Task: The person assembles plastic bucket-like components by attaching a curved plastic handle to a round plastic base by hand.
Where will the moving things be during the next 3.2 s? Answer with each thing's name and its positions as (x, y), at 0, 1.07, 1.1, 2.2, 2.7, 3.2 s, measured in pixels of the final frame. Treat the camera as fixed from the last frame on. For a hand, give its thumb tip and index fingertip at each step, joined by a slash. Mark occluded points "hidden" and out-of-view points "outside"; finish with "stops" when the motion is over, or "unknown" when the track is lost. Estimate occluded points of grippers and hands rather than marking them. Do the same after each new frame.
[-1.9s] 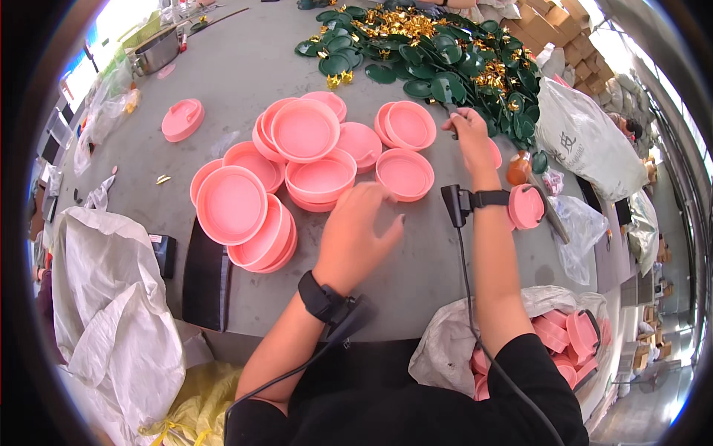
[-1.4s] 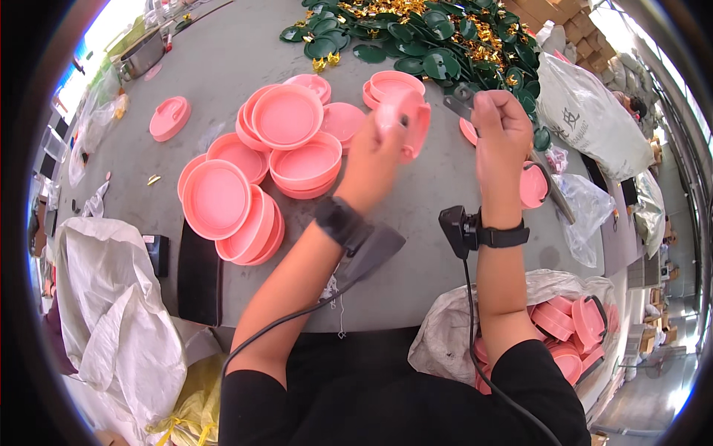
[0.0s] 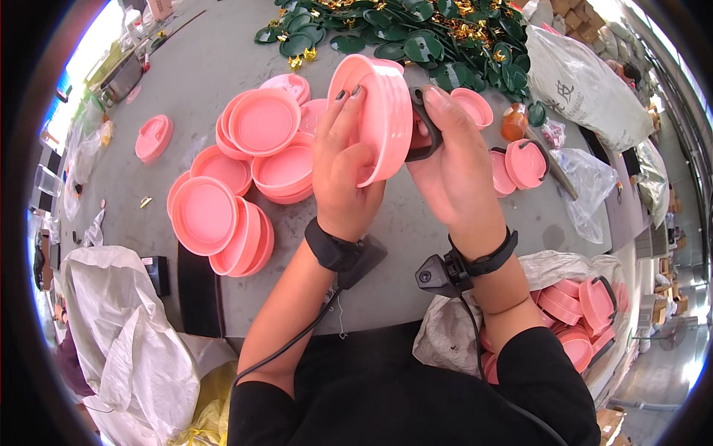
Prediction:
pink round plastic lid: (371, 118) (322, 111) (327, 115) (333, 128) (339, 129) (375, 160)
dark grey curved handle: (429, 128) (346, 149) (349, 152) (361, 165) (368, 159) (359, 142)
left hand: (377, 150)/(367, 151) (334, 128)/(350, 113) (325, 124)/(346, 109) (308, 123)/(334, 96) (282, 108)/(345, 94) (332, 120)/(377, 121)
right hand: (439, 96)/(409, 102) (345, 170)/(352, 143) (343, 173)/(349, 145) (383, 125)/(379, 101) (349, 155)/(365, 92) (378, 114)/(370, 114)

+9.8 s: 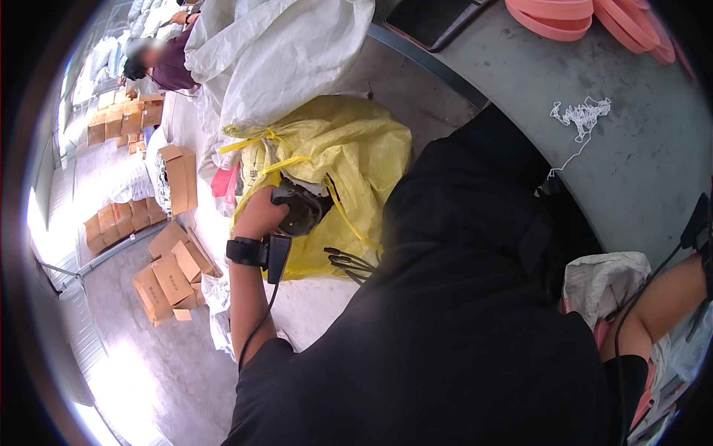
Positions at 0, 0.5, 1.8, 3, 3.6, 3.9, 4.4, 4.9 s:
bunch of dark grey curved handles: (299, 207) (232, 168) (690, 103) hidden hidden hidden hidden hidden
pink round plastic lid: hidden hidden (597, 14) outside (627, 3) (630, 22) (632, 29) (641, 30)
dark grey curved handle: hidden hidden hidden hidden hidden (687, 107) (675, 103) (692, 127)
left hand: (282, 206)/(280, 199) (228, 162)/(235, 123) unknown

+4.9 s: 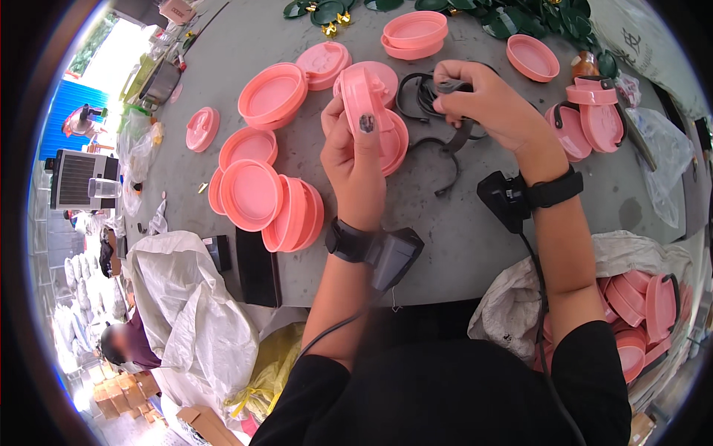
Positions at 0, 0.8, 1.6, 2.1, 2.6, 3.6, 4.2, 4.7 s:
pink round plastic lid: (363, 109) (368, 110) (373, 116) (375, 117) (387, 115) (415, 120) (375, 96) (365, 98)
dark grey curved handle: (461, 125) (416, 119) (408, 112) (516, 58) (467, 66) (459, 60) (409, 116) (407, 119)
left hand: (362, 116)/(375, 104) (374, 126)/(383, 102) (332, 123)/(374, 85) (301, 120)/(348, 82) (318, 121)/(348, 108) (377, 111)/(402, 92) (353, 119)/(378, 102) (353, 126)/(378, 114)
right hand: (437, 104)/(446, 92) (397, 88)/(397, 118) (392, 96)/(406, 132) (429, 64)/(434, 48) (412, 100)/(438, 99) (426, 71)/(448, 70) (378, 133)/(394, 130) (377, 131)/(398, 126)

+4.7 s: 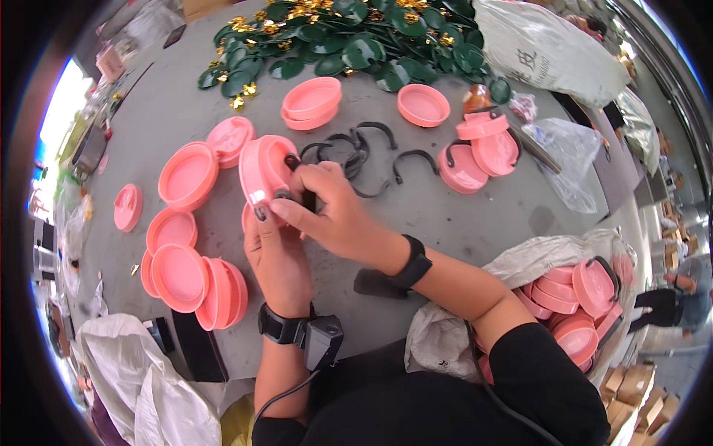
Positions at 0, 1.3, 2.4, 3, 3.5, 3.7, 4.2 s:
pink round plastic lid: (269, 176) (275, 177) (278, 179) (279, 183) (281, 188) (325, 197) (298, 199)
dark grey curved handle: (305, 195) hidden (303, 169) (319, 185) (331, 197) (340, 195) (364, 189)
left hand: (259, 209)/(279, 194) (280, 198)/(299, 182) (275, 215)/(297, 192) (283, 215)/(297, 190) (296, 205)/(298, 193) (356, 219)/(343, 205) (317, 214)/(323, 207)
right hand: (280, 211)/(298, 203) (294, 189)/(302, 197) (287, 204)/(306, 202) (290, 190)/(310, 199) (323, 177)/(339, 170) (342, 175)/(353, 168) (338, 160)/(350, 155)

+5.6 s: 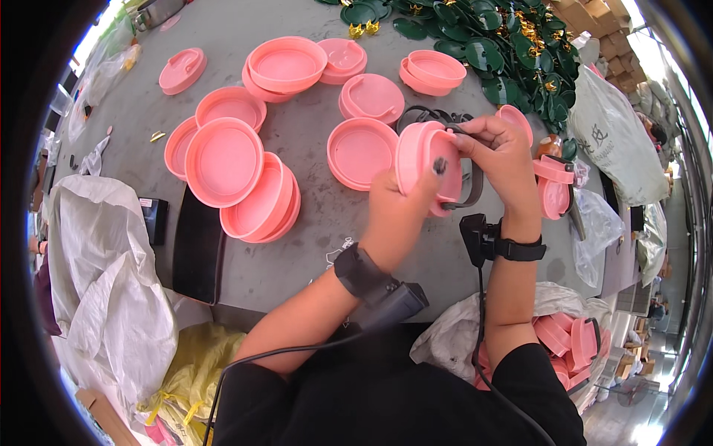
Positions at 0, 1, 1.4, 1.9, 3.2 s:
pink round plastic lid: (429, 165) (415, 144) (390, 133) (415, 137) hidden
dark grey curved handle: (476, 178) (462, 147) (440, 151) (458, 125) hidden
pink round plastic lid: (363, 154) (363, 154) (363, 154) (363, 154) (397, 125)
left hand: (437, 170)/(449, 174) (388, 118)/(424, 110) (326, 104)/(385, 94) (451, 185)/(430, 174) (350, 86)/(416, 98)
right hand: (458, 138)/(453, 127) (451, 113)/(447, 116) (447, 117)/(434, 150) (450, 139)/(458, 163) (488, 114)/(486, 91)

